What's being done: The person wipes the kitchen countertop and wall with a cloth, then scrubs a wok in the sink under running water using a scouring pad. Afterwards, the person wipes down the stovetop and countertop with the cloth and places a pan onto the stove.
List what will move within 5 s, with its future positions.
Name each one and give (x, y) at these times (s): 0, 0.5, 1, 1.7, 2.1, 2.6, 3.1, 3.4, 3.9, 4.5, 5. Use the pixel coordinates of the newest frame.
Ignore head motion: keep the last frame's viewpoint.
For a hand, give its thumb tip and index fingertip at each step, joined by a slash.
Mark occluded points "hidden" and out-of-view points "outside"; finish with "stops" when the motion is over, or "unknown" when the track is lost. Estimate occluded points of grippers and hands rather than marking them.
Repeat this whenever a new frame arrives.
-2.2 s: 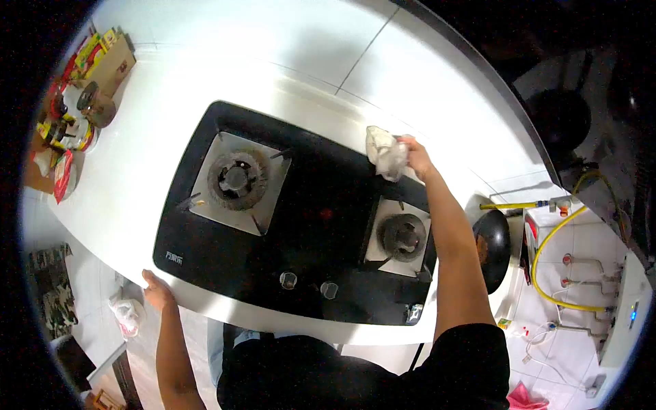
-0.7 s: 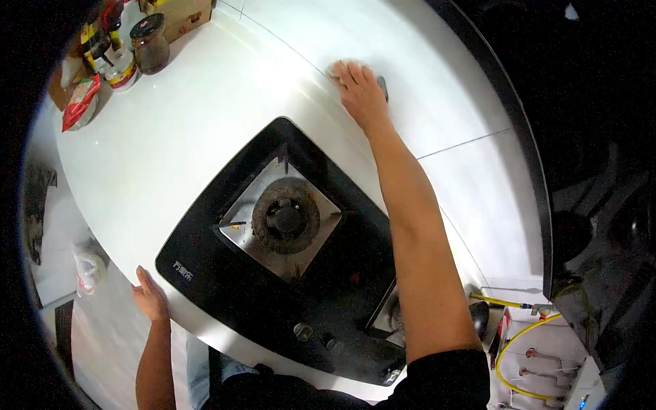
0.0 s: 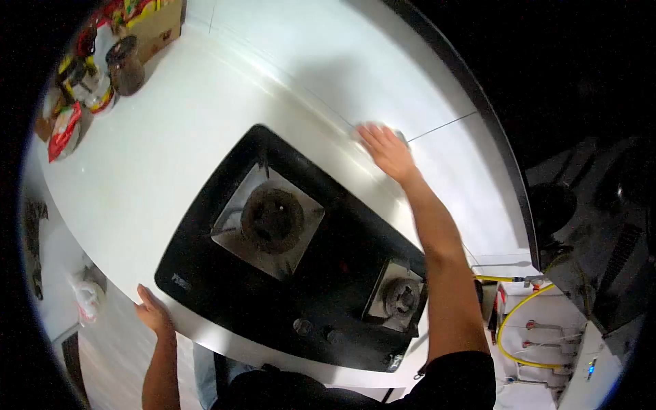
white cleaning cloth: (381, 137) (467, 178) (354, 2) (498, 190) (445, 124) (515, 239) (445, 147) (462, 188) (405, 180) (453, 236) (457, 237)
left hand: (142, 286)/(146, 290) (142, 285)/(148, 292) (138, 288)/(143, 289) (138, 281)/(142, 297) (136, 278)/(137, 297) (139, 273)/(140, 290) (136, 279)/(137, 297) (140, 280)/(141, 299) (127, 277)/(135, 289) (137, 280)/(139, 292) (168, 311)/(169, 306)
right hand: (374, 147)/(362, 130) (468, 194)/(463, 178) (349, 23)/(343, 4) (489, 181)/(500, 190) (436, 143)/(437, 129) (509, 237)/(520, 240) (419, 153)/(452, 149) (447, 180)/(465, 192) (396, 162)/(407, 178) (458, 232)/(459, 235) (447, 224)/(452, 230)

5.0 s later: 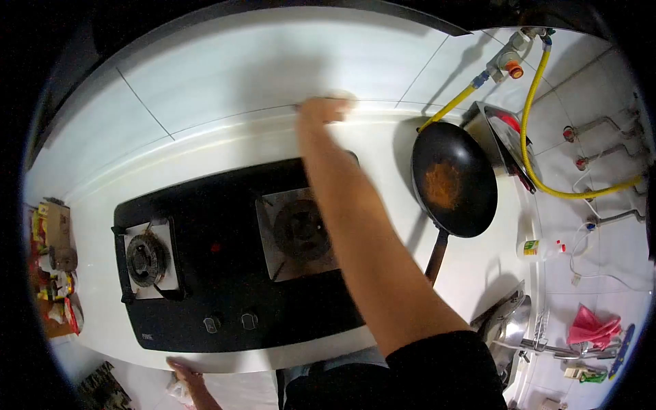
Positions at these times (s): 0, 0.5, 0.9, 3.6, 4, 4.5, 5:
white cleaning cloth: (340, 102) (392, 108) (327, 106) (462, 49) (430, 99) (401, 105) (373, 94)
left hand: (163, 360)/(175, 356) (166, 356)/(186, 364) (166, 357)/(186, 364) (167, 318)/(172, 329) (165, 326)/(174, 337) (167, 344)/(180, 354) (167, 354)/(180, 362)
right hand: (305, 103)/(328, 101) (392, 104)/(396, 102) (311, 104)/(341, 105) (451, 55)/(466, 53) (419, 98)/(437, 100) (378, 104)/(402, 106) (354, 105)/(367, 89)

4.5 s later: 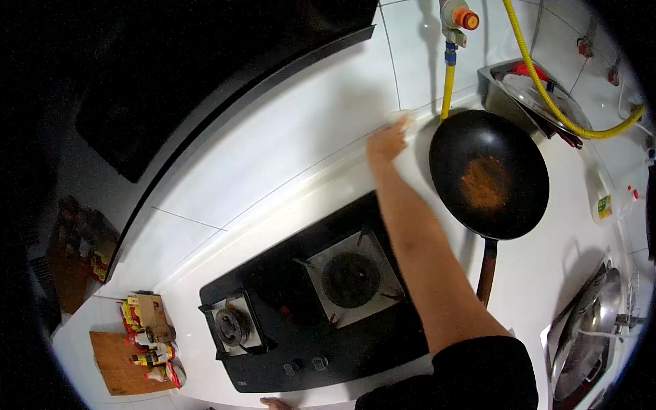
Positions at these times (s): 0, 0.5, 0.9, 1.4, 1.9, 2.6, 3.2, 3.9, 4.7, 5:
white cleaning cloth: (402, 121) (362, 130) (268, 201) (348, 163) (249, 253) (359, 180) (380, 170) (442, 260) (473, 316) (398, 364)
right hand: (379, 132)/(404, 120) (350, 150)/(354, 128) (269, 219)/(261, 214) (355, 171)/(340, 176) (255, 256)/(251, 257) (367, 187)/(362, 189) (393, 178)/(381, 179) (446, 273)/(434, 269) (474, 336)/(462, 334) (390, 382)/(390, 372)

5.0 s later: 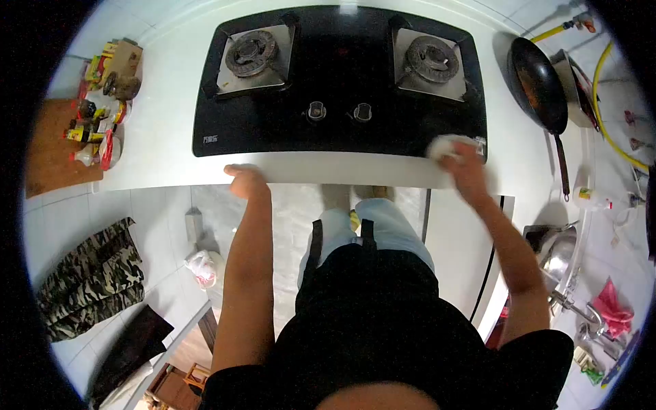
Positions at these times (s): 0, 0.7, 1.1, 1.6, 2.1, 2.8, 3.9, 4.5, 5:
white cleaning cloth: (451, 150) (493, 172) (529, 164) (528, 169) stops
black pan with wooden handle: (536, 86) (536, 86) (536, 86) (532, 89) (519, 81) (538, 85) (224, 35) (236, 35) (231, 35)
left hand: (225, 166)/(247, 178) (237, 159)/(240, 165) (262, 196)/(274, 200) (324, 262)/(330, 267) (326, 265)/(330, 266) (325, 276)/(327, 275) (266, 263)/(270, 264) (256, 248)/(259, 251) (259, 184)/(273, 185)
right hand: (444, 161)/(445, 152) (486, 190)/(483, 180) (523, 169)/(523, 159) (576, 125)/(576, 118) (571, 112)/(571, 111) (564, 159)/(565, 156) (230, 140)/(243, 130) (204, 139)/(228, 125) (533, 157)/(549, 161)

